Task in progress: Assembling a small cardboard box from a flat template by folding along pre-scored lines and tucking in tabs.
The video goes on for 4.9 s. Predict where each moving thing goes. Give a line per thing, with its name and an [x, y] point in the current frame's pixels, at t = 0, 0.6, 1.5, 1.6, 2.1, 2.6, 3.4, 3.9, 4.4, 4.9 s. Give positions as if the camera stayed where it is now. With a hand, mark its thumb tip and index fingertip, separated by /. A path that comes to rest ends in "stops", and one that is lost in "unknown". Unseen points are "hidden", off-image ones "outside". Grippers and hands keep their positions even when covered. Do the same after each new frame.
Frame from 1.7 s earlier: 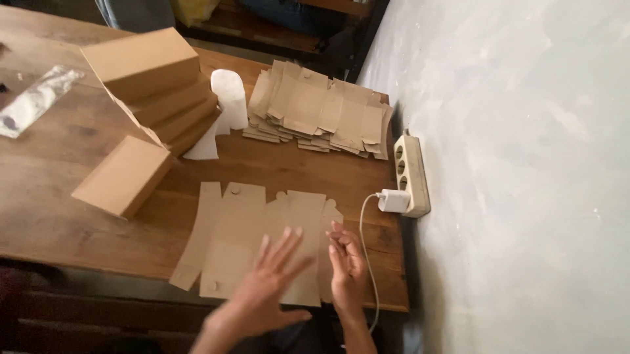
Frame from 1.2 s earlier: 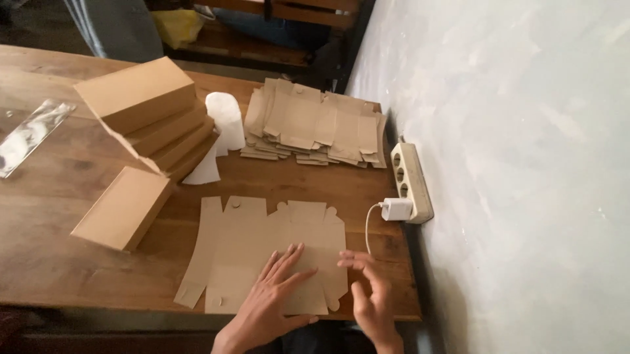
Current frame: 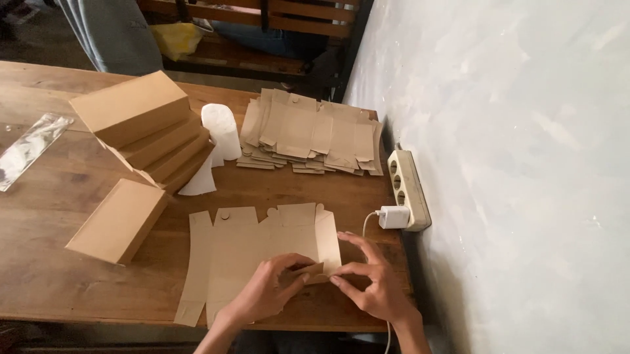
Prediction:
left hand: [310, 276]/[317, 269] [312, 274]/[315, 276] [315, 274]/[313, 277] [316, 274]/[314, 276] [316, 274]/[316, 273] [315, 275]/[316, 276] [317, 275]/[318, 280] [318, 275]/[319, 279] [315, 263]/[319, 263] [317, 264]/[318, 262]
right hand: [333, 281]/[333, 280] [328, 274]/[332, 276] [323, 278]/[326, 279] [324, 280]/[327, 280] [325, 279]/[335, 283] [323, 281]/[326, 279] [322, 281]/[320, 282] [319, 281]/[323, 284] [320, 280]/[328, 275] [321, 280]/[327, 274]

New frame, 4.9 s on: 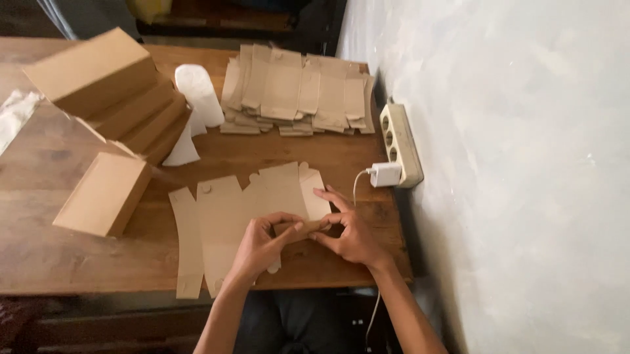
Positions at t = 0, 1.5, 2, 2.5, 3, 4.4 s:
left hand: [302, 224]/[304, 222] [304, 238]/[306, 230] [305, 237]/[308, 229] [301, 236]/[298, 230] [303, 231]/[303, 224] [297, 198]/[302, 202]
right hand: [309, 239]/[315, 233] [305, 238]/[306, 236] [307, 235]/[305, 234] [312, 234]/[314, 233] [314, 230]/[314, 224] [307, 223]/[302, 214]

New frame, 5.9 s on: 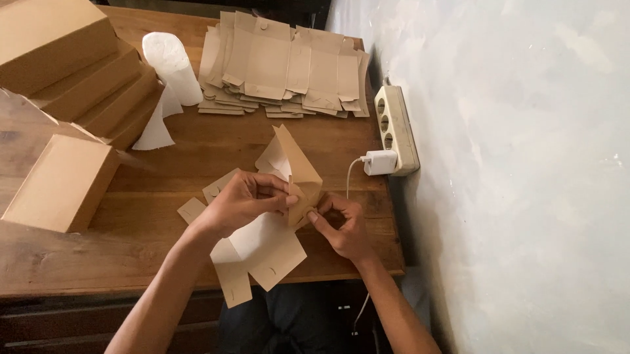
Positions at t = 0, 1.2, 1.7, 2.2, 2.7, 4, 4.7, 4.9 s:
brown cardboard box template: [261, 221] [262, 196] [269, 185] [279, 182] [276, 178] [291, 175] [288, 143] [288, 141]
left hand: [297, 203]/[299, 197] [297, 217]/[297, 214] [278, 236]/[283, 239] [232, 223]/[234, 222] [237, 207]/[235, 190] [255, 220]/[250, 198] [238, 177]/[237, 171] [234, 175]/[233, 171]
right hand: [310, 211]/[318, 224] [324, 201]/[326, 201] [353, 182]/[325, 170] [337, 198]/[337, 172] [312, 213]/[318, 192] [273, 215]/[272, 211] [274, 168]/[270, 175] [275, 166]/[271, 174]

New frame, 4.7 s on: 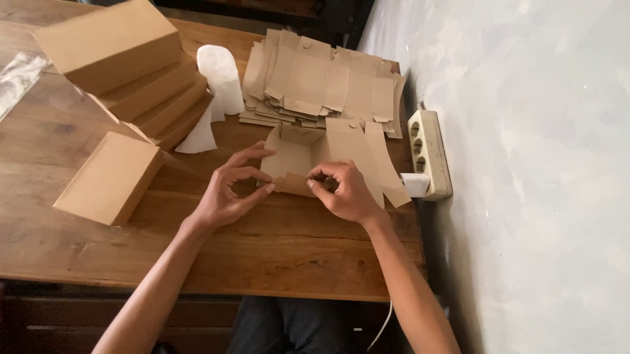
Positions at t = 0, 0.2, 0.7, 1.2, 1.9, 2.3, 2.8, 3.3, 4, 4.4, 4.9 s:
brown cardboard box template: [327, 159] [327, 157] [330, 156] [330, 157] [328, 158] [326, 155] [317, 154] stops
left hand: [275, 188]/[275, 182] [273, 186]/[272, 182] [283, 185]/[282, 178] [290, 188]/[281, 183] [287, 196]/[280, 188] [287, 198]/[280, 193] [292, 193]/[275, 191] [287, 173]/[287, 175] [290, 186]/[284, 184] [290, 181]/[285, 187] [289, 177]/[285, 186]
right hand: [310, 182]/[306, 189] [310, 180]/[306, 188] [303, 179]/[303, 185] [303, 181]/[303, 188] [295, 188]/[299, 188] [294, 192]/[297, 188] [322, 184]/[319, 181] [321, 175]/[322, 175] [302, 194]/[310, 193] [298, 196]/[308, 197] [300, 188]/[310, 174]

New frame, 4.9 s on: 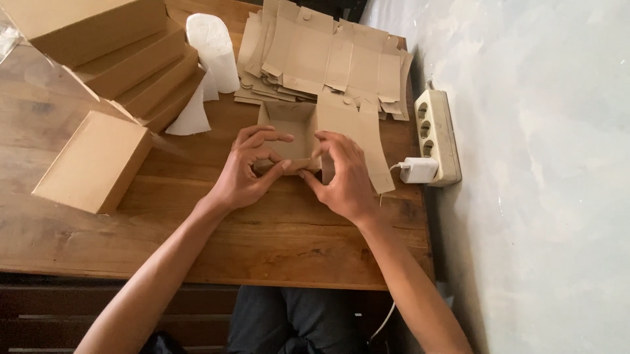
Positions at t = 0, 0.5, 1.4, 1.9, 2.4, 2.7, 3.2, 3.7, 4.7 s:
brown cardboard box template: [317, 138] [317, 140] [311, 149] [314, 159] [312, 158] [316, 152] [316, 150] [320, 147] [317, 152]
left hand: [291, 161]/[287, 170] [294, 171]/[290, 176] [300, 193]/[292, 187] unknown
right hand: [302, 172]/[313, 158] [302, 181]/[313, 179] [302, 198]/[309, 191] [303, 202]/[308, 198] [304, 202]/[308, 199] [305, 201]/[311, 196] [314, 197]/[315, 195] [315, 193]/[319, 189] [316, 199]/[318, 192]

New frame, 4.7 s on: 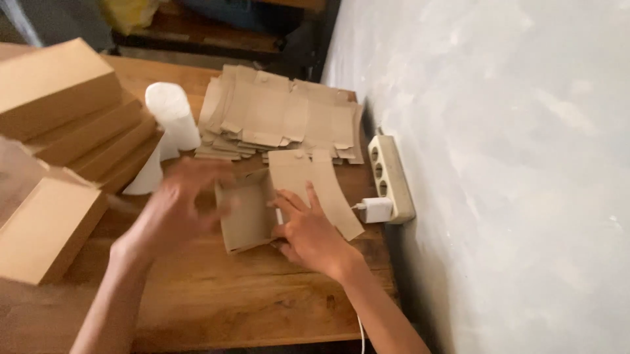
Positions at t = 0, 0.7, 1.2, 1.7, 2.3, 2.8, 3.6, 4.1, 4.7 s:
brown cardboard box template: [276, 202] [269, 205] [257, 208] [258, 180] [268, 216] [237, 211] [229, 198] [232, 192] [232, 194]
left hand: [236, 211]/[230, 189] [229, 186]/[222, 189] [234, 189]/[234, 183] [222, 169]/[217, 172] [232, 197]/[222, 216] [240, 183]/[263, 216] [269, 212]/[264, 195] [266, 200]/[260, 201] [274, 199]/[272, 193]
right hand: [277, 248]/[279, 241] [274, 250]/[274, 246] [268, 255]/[265, 251] [289, 211]/[275, 174] [308, 189]/[318, 163] [291, 207]/[286, 207] [279, 200]/[278, 194] [293, 192]/[290, 190] [285, 194]/[287, 189]

